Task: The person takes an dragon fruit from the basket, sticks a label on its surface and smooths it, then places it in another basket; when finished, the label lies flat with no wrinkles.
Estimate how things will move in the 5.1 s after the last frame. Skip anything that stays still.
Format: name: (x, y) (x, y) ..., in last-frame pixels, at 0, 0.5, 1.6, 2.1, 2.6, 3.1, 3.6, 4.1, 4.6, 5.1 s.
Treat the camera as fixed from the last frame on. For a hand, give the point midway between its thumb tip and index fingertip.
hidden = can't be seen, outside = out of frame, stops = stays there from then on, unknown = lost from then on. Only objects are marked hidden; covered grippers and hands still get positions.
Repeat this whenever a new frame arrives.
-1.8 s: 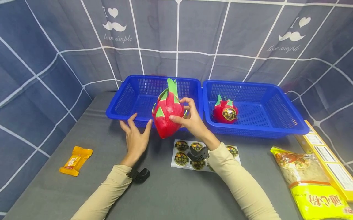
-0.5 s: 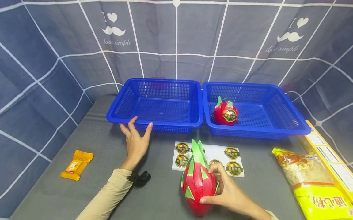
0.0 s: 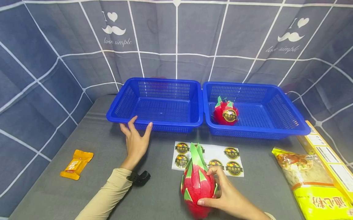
large red dragon fruit with long green tip: (199, 187) (198, 185) (204, 183) stops
round black and gold label sticker: (232, 153) (232, 153) (232, 153) (232, 153) (232, 153) (232, 153) (232, 154) (233, 154) (225, 161) (222, 169)
left hand: (141, 121) (141, 121) (180, 157) unknown
right hand: (202, 189) (201, 180) (212, 167) (232, 153) (235, 149) (234, 148) (235, 149) (233, 150) (223, 157) (218, 164)

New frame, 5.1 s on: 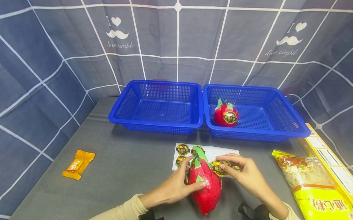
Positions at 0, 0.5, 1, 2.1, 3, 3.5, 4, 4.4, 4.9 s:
large red dragon fruit with long green tip: (205, 184) (204, 183) (203, 183) (192, 162) stops
round black and gold label sticker: (221, 167) (216, 176) (217, 172) (209, 164) (209, 168) (209, 168) (210, 169) (210, 169) (206, 167)
left hand: (198, 171) (199, 174) (197, 172) (185, 152) (185, 156) (187, 160) stops
right hand: (217, 164) (212, 174) (214, 168) (206, 161) (205, 164) (208, 160) (203, 161) (204, 160) (206, 157)

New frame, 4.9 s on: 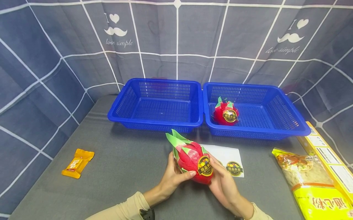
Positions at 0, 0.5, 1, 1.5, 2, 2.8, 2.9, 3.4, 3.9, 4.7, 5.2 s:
large red dragon fruit with long green tip: (194, 161) (194, 161) (195, 160) (196, 161) (199, 167) (205, 181) (205, 181) (205, 183) (205, 182) (224, 161) (248, 128)
round black and gold label sticker: (206, 166) (206, 167) (209, 167) (209, 167) (211, 178) (215, 203) (215, 203) (215, 205) (214, 204) (233, 180) (253, 146)
left hand: (187, 160) (187, 160) (187, 160) (188, 161) (192, 165) (199, 178) (199, 178) (199, 180) (199, 177) (198, 165) (209, 135)
right hand: (206, 156) (207, 156) (200, 162) (200, 163) (207, 155) (208, 175) (208, 176) (206, 184) (206, 180) (230, 157) (254, 123)

